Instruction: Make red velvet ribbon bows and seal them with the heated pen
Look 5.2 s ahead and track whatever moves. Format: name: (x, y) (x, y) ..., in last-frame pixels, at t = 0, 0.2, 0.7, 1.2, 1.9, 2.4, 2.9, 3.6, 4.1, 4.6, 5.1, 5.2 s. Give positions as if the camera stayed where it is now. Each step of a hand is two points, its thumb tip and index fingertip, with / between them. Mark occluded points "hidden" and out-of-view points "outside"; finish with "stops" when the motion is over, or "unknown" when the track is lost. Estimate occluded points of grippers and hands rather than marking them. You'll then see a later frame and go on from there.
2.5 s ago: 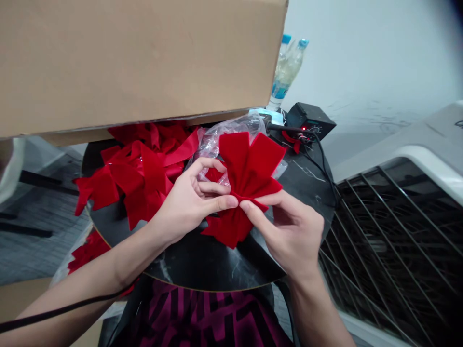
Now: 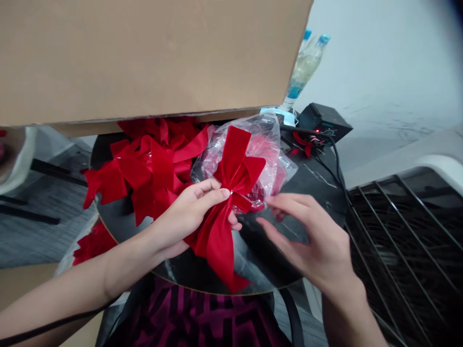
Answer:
red velvet bow: (230, 195) (233, 199) (233, 210) (234, 211) (235, 212) (252, 181) (250, 205) (245, 188) (243, 180) (238, 168) (236, 169) (239, 175)
left hand: (233, 190)/(224, 201) (234, 194)/(229, 206) (241, 217)/(235, 219) (236, 226)/(242, 223) (236, 220)/(240, 223) (251, 206)/(251, 198) (218, 194)/(227, 175) (246, 197)/(238, 188) (245, 180)/(235, 175) (240, 163)/(231, 166) (239, 170)/(227, 170) (243, 176)/(230, 176)
right hand: (261, 225)/(256, 209) (256, 218)/(243, 213) (253, 217)/(239, 213) (243, 213)/(241, 214) (243, 218)/(233, 212) (265, 191)/(257, 185) (259, 204)/(257, 203) (262, 200)/(257, 197) (255, 202)/(258, 190) (244, 204)/(238, 216) (276, 197)/(280, 176) (262, 182)/(258, 172)

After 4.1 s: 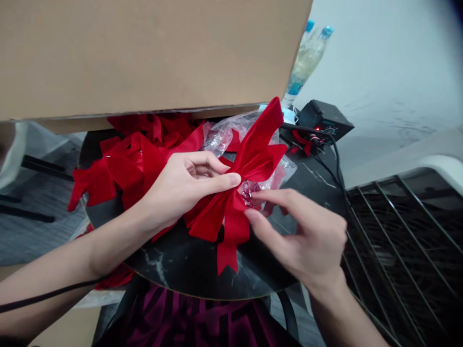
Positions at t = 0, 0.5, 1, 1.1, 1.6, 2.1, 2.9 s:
red velvet bow: (238, 181) (234, 169) (230, 170) (234, 177) (234, 182) (246, 180) (229, 171)
left hand: (241, 182)/(230, 176) (235, 164)/(226, 166) (234, 171)/(221, 171) (238, 178)/(225, 178) (232, 191)/(230, 172) (243, 181)/(250, 176) (233, 171)/(232, 163)
right hand: (251, 205)/(254, 193) (240, 208)/(233, 219) (274, 200)/(278, 178) (259, 183)/(255, 173) (238, 187)/(240, 194) (246, 178)/(246, 192) (291, 126)/(296, 125)

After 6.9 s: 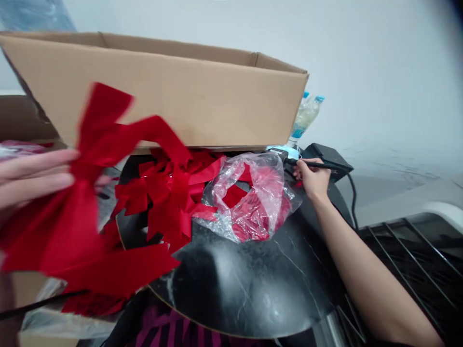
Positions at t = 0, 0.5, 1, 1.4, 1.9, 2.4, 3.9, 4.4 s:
red velvet bow: (143, 180) (143, 180) (143, 180) (143, 180) (140, 173) (185, 192) (243, 210) (234, 225)
small red velvet strip: hidden hidden hidden hidden (233, 197) (281, 171) (266, 186) (282, 243)
black corded heated pen: (310, 164) (306, 164) (303, 164) stops

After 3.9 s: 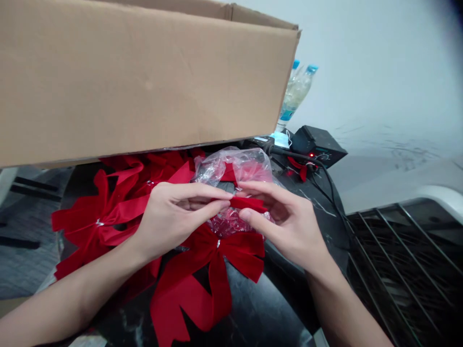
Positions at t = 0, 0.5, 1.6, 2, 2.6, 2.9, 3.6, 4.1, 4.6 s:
red velvet bow: (218, 244) (215, 247) (250, 258) (249, 252) (247, 251) (251, 251) (254, 258) (253, 264) (258, 272)
small red velvet strip: (247, 203) (271, 279) (249, 245) (251, 249) (248, 246) (251, 246) (255, 253) (254, 260) (257, 263)
left hand: (230, 205)/(231, 197) (214, 251)/(222, 240) (254, 252)/(247, 239) (250, 238)/(239, 248) (244, 238)/(239, 234) (245, 249)/(241, 236) (248, 250)/(246, 242) (251, 252)/(234, 237) (246, 269)/(248, 246)
right hand: (240, 211)/(239, 188) (264, 278)/(261, 284) (251, 256)/(248, 261) (248, 255)/(246, 256) (250, 258)/(253, 252) (251, 258)/(254, 253) (257, 261)/(262, 272) (258, 266)/(266, 278) (261, 268)/(271, 275)

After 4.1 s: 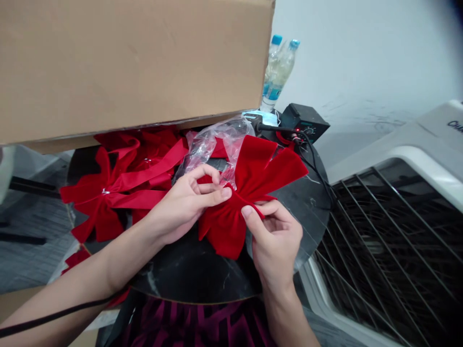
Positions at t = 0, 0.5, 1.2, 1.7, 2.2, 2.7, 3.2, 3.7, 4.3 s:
red velvet bow: (236, 197) (241, 202) (237, 214) (223, 190) (218, 194) (217, 207) (215, 211) (216, 208) (215, 193)
small red velvet strip: (239, 200) (242, 203) (240, 212) (233, 200) (229, 203) (220, 208) (215, 210) (216, 206) (218, 198)
left hand: (235, 191)/(222, 185) (233, 209)/(234, 192) (226, 201)/(231, 215) (223, 194)/(217, 187) (220, 198)/(206, 194) (221, 208)/(214, 189) (221, 222)/(218, 184) (223, 218)/(224, 198) (216, 197)/(213, 196)
right hand: (243, 207)/(250, 215) (245, 206)/(253, 209) (252, 233)/(250, 242) (238, 284)/(212, 274) (250, 214)/(232, 209) (233, 211)/(221, 208) (223, 210)/(218, 212) (226, 201)/(216, 205) (235, 205)/(223, 200)

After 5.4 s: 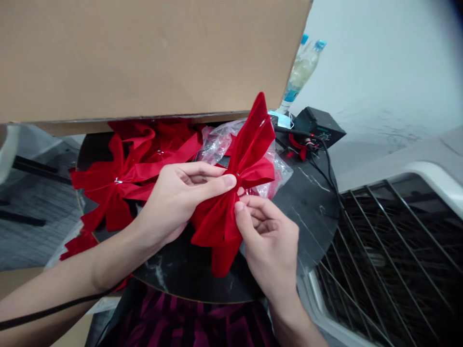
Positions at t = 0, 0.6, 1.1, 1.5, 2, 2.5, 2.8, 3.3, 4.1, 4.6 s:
red velvet bow: (237, 180) (241, 189) (242, 185) (231, 175) (227, 179) (227, 184) stops
small red velvet strip: (237, 181) (227, 177) (241, 185) (229, 174) (226, 179) (224, 183) stops
black corded heated pen: (294, 131) (294, 131) (294, 131) (296, 132) (340, 136) (288, 189) (279, 194) (273, 194) (273, 202) (268, 201)
left hand: (237, 184)/(229, 176) (240, 190)/(222, 164) (239, 190)/(242, 183) (232, 177)/(232, 168) (228, 181)/(228, 173) (226, 185)/(227, 178) stops
right hand: (236, 204)/(233, 204) (247, 196)/(244, 202) (259, 182)/(254, 199) (280, 128)/(286, 130) (340, 137)/(346, 132) (285, 196)/(291, 186) (269, 206)/(275, 192) (262, 203)/(266, 195) (263, 215)/(263, 208) (261, 212)/(264, 205)

